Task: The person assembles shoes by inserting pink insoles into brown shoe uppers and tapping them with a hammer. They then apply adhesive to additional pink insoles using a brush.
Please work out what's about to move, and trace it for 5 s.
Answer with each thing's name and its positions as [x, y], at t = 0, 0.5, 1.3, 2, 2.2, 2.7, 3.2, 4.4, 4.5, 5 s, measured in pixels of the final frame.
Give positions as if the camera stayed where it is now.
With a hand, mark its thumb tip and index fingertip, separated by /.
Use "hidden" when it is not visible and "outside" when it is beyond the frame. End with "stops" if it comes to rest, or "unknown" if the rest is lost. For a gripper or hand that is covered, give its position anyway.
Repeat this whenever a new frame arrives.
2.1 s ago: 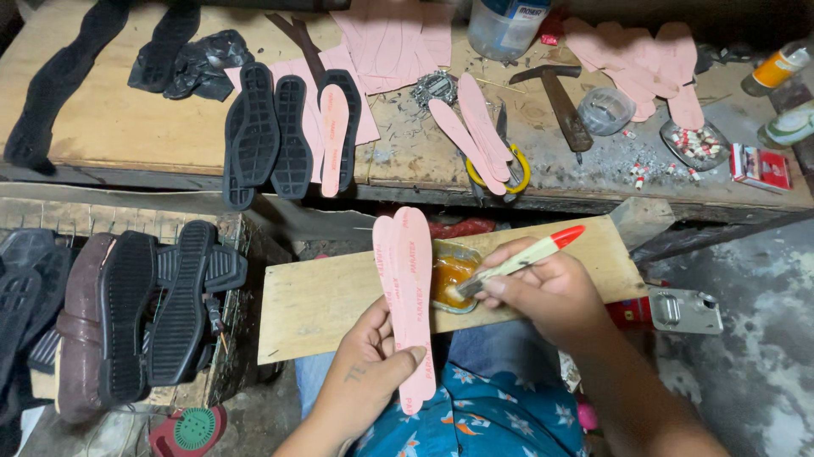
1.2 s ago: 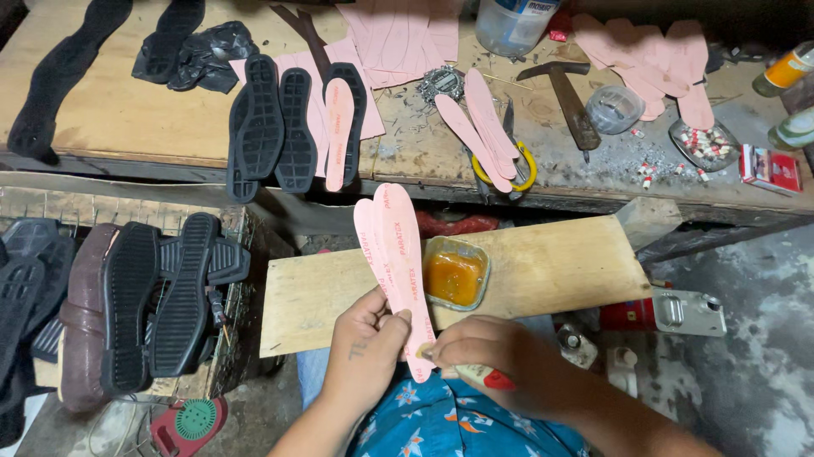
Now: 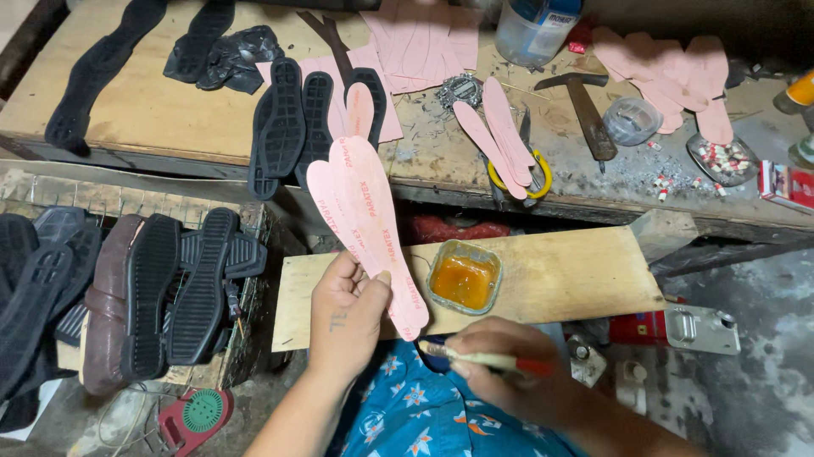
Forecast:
glue brush with red-tipped handle: [486, 359] [500, 268] [454, 318] [480, 266] [474, 270] [502, 311] [482, 350] [424, 253] [422, 250] [419, 152]
bunch of pink insoles: [359, 241] [406, 273] [374, 248] [288, 255] [308, 253] [340, 241] [355, 237] [352, 241] [354, 244] [307, 272]
single pink insole: [378, 232] [423, 265] [390, 243] [306, 244] [326, 243] [357, 229] [374, 228] [381, 226] [381, 230] [400, 150]
left hand: [388, 275]/[393, 254] [416, 307]/[427, 283] [387, 292]/[398, 267] [320, 285]/[315, 250] [338, 286]/[333, 250] [367, 269]/[361, 238] [382, 266]/[377, 239] [377, 266]/[378, 245] [377, 268]/[378, 249] [336, 303]/[323, 269]
right hand: [461, 365]/[454, 341] [475, 282]/[475, 266] [453, 328]/[433, 306] [475, 280]/[475, 262] [467, 286]/[472, 266] [487, 330]/[484, 312] [474, 356]/[468, 347] [409, 265]/[413, 267] [406, 264]/[411, 266] [408, 167]/[405, 173]

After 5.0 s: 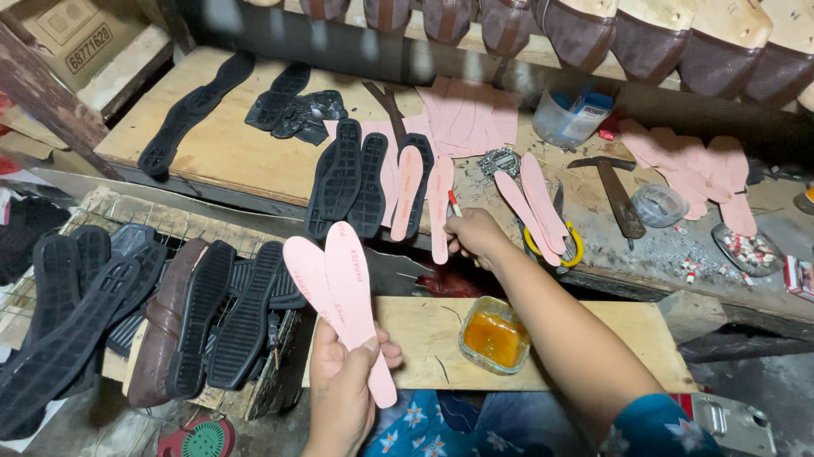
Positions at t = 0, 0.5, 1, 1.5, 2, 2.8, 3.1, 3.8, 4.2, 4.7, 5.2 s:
glue brush with red-tipped handle: [457, 211] [488, 231] [503, 329] [560, 349] [544, 344] [501, 356] [495, 379] [505, 393] [529, 389] [484, 420] [506, 327]
bunch of pink insoles: [348, 311] [367, 328] [389, 348] [426, 360] [458, 380] [451, 373] [442, 371] [436, 380] [434, 398] [442, 361] [414, 332]
left hand: [372, 345]/[363, 310] [378, 342]/[390, 326] [399, 357]/[402, 320] [431, 386]/[434, 308] [455, 408]/[476, 331] [448, 404]/[472, 329] [444, 404]/[467, 322] [437, 414]/[454, 338] outside/[441, 407] [445, 439]/[445, 367] [427, 403]/[424, 363]
right hand: [444, 224]/[441, 229] [482, 225]/[476, 224] [490, 338]/[495, 324] [552, 351]/[538, 338] [517, 341]/[516, 321] [495, 365]/[492, 346] [490, 376]/[490, 361] [498, 402]/[494, 387] [510, 399]/[509, 380] [476, 418]/[470, 401] [495, 339]/[501, 330]

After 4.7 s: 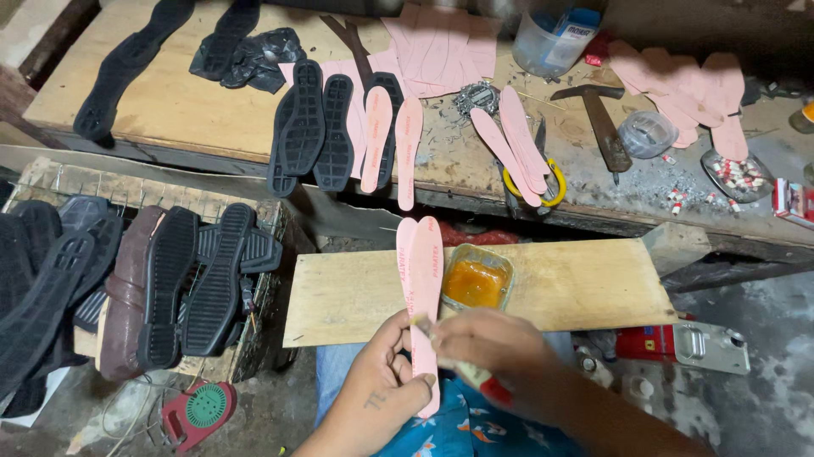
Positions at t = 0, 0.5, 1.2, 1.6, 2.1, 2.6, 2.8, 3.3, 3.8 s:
glue brush with red-tipped handle: [463, 366] [487, 273] [515, 286] [485, 310] [478, 367] [479, 358] [480, 337] [483, 388] [471, 317]
bunch of pink insoles: [422, 311] [393, 285] [426, 271] [435, 270] [413, 259] [403, 252] [424, 249] [382, 235] [433, 267]
left hand: [427, 386]/[426, 317] [409, 353]/[405, 314] [425, 350]/[434, 303] [436, 348]/[451, 307] [421, 313]/[429, 292] [408, 314]/[417, 289] [416, 316]/[428, 289] [396, 297]/[401, 273] [424, 338]/[434, 297]
right hand: [456, 364]/[448, 348] [476, 285]/[482, 276] [496, 307]/[486, 293] [470, 320]/[466, 303] [467, 374]/[461, 360] [465, 367]/[460, 349] [471, 354]/[461, 333] [462, 388]/[455, 362] [462, 313]/[461, 295]

